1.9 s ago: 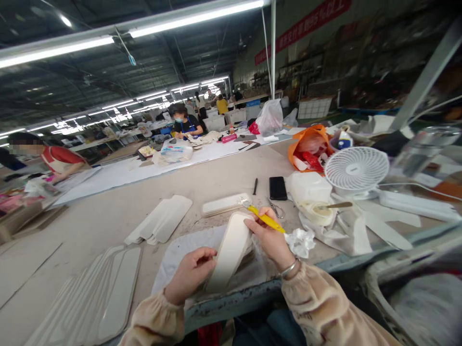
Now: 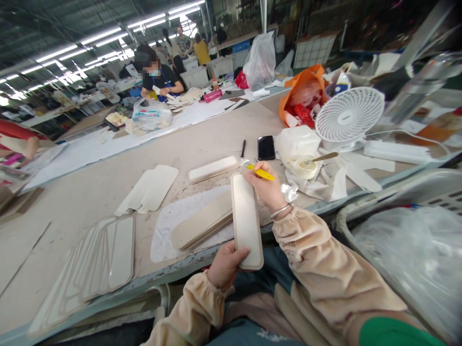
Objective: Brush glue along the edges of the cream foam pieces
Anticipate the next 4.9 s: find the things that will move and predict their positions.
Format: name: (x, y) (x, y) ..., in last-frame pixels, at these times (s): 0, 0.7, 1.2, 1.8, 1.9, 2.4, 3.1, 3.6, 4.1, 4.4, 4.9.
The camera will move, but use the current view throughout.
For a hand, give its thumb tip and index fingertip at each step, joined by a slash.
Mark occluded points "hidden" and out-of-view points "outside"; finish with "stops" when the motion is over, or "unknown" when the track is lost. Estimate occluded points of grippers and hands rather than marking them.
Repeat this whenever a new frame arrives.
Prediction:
yellow-handled glue brush: (260, 172) (256, 172) (255, 171) (238, 148) (238, 149) (241, 159) (190, 220) (216, 203) (219, 201) (189, 226) (232, 198)
cream foam piece with cardboard backing: (246, 221) (241, 228) (223, 220) (212, 166) stops
left hand: (252, 248)/(256, 246) (244, 259)/(246, 251) (206, 240)/(212, 232) (190, 170)/(190, 168) (192, 168)/(191, 166) (170, 215)/(173, 201) (186, 249)/(171, 221) stops
right hand: (246, 173)/(256, 171) (240, 177)/(253, 173) (239, 175)/(250, 171) (230, 153)/(235, 151) (231, 154)/(235, 152) (234, 160)/(239, 159) (181, 217)/(186, 224) (206, 201)/(212, 206) (208, 198)/(214, 203) (180, 222)/(188, 228) (222, 196)/(230, 200)

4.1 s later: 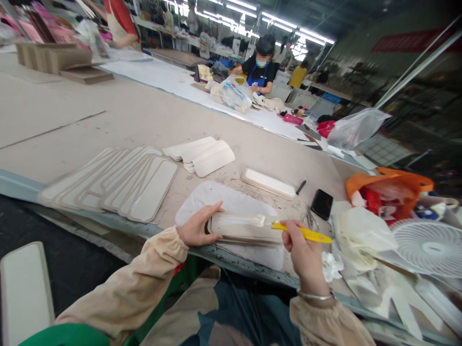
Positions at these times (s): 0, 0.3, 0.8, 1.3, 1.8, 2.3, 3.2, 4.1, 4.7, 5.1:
yellow-handled glue brush: (295, 231) (247, 227) (299, 235) (280, 238) (244, 233) (252, 229) (313, 239) (324, 237) (332, 237) (333, 237)
left hand: (220, 238)/(223, 203) (219, 238)/(222, 202) (220, 236)/(224, 202) (220, 234)/(223, 202) (219, 237)/(221, 201) (219, 239)/(220, 201) (219, 234)/(222, 202) (214, 207)/(216, 197) (210, 171)/(206, 169) (211, 168)/(209, 164)
right hand: (287, 221)/(280, 225) (245, 218)/(240, 225) (293, 226)/(288, 232) (277, 231)/(277, 236) (237, 226)/(231, 233) (249, 220)/(244, 225) (307, 229)/(301, 235) unknown

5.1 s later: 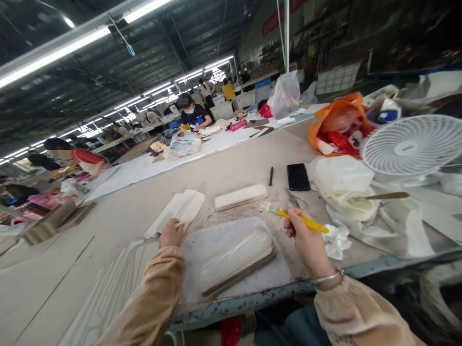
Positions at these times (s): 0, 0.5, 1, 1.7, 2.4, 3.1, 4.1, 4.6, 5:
yellow-handled glue brush: (297, 218) (286, 220) (276, 231) (272, 233) (233, 263) (271, 237) (289, 224) (296, 222) (299, 221)
cream foam strip: (187, 211) (230, 242) (233, 256) (233, 255) (230, 257) (230, 257) (265, 291) (273, 284) (276, 281)
rounded tan cardboard panel: (237, 258) (237, 258) (237, 258) (237, 258) (237, 258) (231, 260) (264, 291) (272, 284) (275, 281)
left hand: (182, 224)/(180, 222) (197, 259)/(197, 253) (197, 260)/(199, 255) (201, 276)/(198, 264) (203, 275)/(199, 263) (203, 276)/(200, 263) (264, 289)/(262, 283) (273, 302)/(285, 311) (286, 338)/(290, 330)
right hand: (290, 210)/(286, 213) (277, 223)/(277, 217) (260, 234)/(269, 229) (259, 236)/(266, 231) (228, 284)/(229, 269) (264, 242)/(263, 235) (269, 227)/(283, 223) (276, 224)/(289, 221) (278, 224)/(291, 220)

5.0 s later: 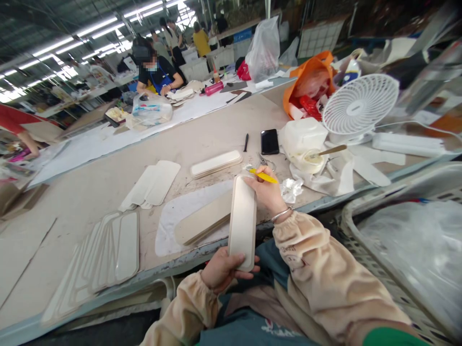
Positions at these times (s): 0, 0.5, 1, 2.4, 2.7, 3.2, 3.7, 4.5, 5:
yellow-handled glue brush: (263, 175) (261, 175) (257, 168) (251, 176) (300, 175) (333, 148) (343, 146) (310, 166) (201, 210)
cream foam strip: (243, 222) (241, 227) (214, 208) (211, 163) stops
rounded tan cardboard panel: (243, 223) (241, 227) (212, 209) (211, 166) stops
left hand: (248, 256)/(253, 253) (247, 256)/(253, 255) (198, 223)/(201, 220) (187, 246)/(178, 219) (190, 242)/(182, 220) (188, 238)/(180, 219) (188, 238)/(180, 220) (190, 239)/(176, 218) (192, 245)/(166, 219)
right hand: (246, 179)/(257, 175) (245, 177)/(256, 175) (243, 172)/(251, 167) (251, 169)/(248, 176) (293, 166)/(293, 173) (318, 145)/(324, 163) (341, 136)/(336, 150) (318, 156)/(327, 173) (193, 206)/(200, 211)

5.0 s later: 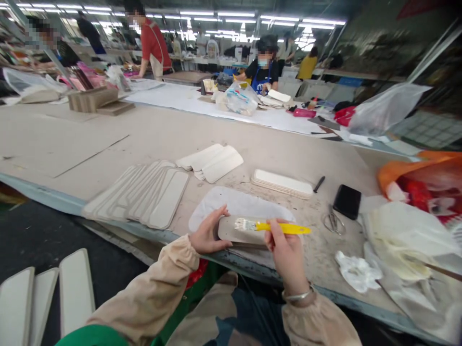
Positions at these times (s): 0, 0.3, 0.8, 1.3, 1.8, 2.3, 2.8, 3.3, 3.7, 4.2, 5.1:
yellow-handled glue brush: (274, 228) (253, 223) (304, 230) (301, 233) (264, 233) (326, 245) (278, 231) (285, 229) (328, 236) (330, 243) (374, 251)
left hand: (231, 245)/(226, 206) (230, 245)/(225, 205) (231, 243)/(227, 206) (231, 245)/(227, 206) (231, 244)/(228, 207) (230, 241)/(229, 208) (230, 243)/(229, 207) (231, 242)/(229, 207) (230, 240)/(230, 207) (230, 239)/(231, 207) (220, 200)/(219, 192)
right hand: (273, 220)/(267, 225) (250, 217)/(248, 235) (300, 222)/(296, 240) (298, 224)/(293, 232) (261, 225)/(258, 242) (319, 235)/(315, 255) (275, 223)/(270, 230) (281, 221)/(276, 239) (323, 227)/(316, 242) (330, 235)/(321, 241) (384, 250)/(372, 248)

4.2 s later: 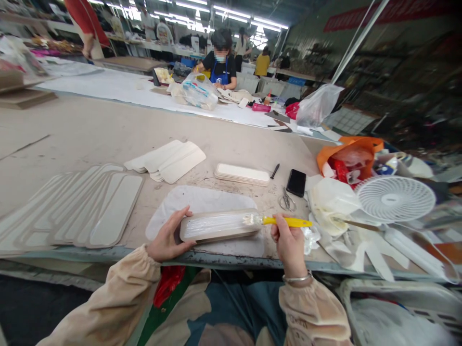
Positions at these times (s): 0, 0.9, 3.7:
yellow-handled glue brush: (279, 221) (309, 221) (292, 229)
cream foam strip: (182, 161) (182, 161) (230, 235)
left hand: (193, 239)/(189, 207) (178, 201)/(177, 192) (193, 247)/(185, 238)
right hand: (278, 215)/(273, 221) (314, 218)/(308, 218) (276, 223)/(285, 222)

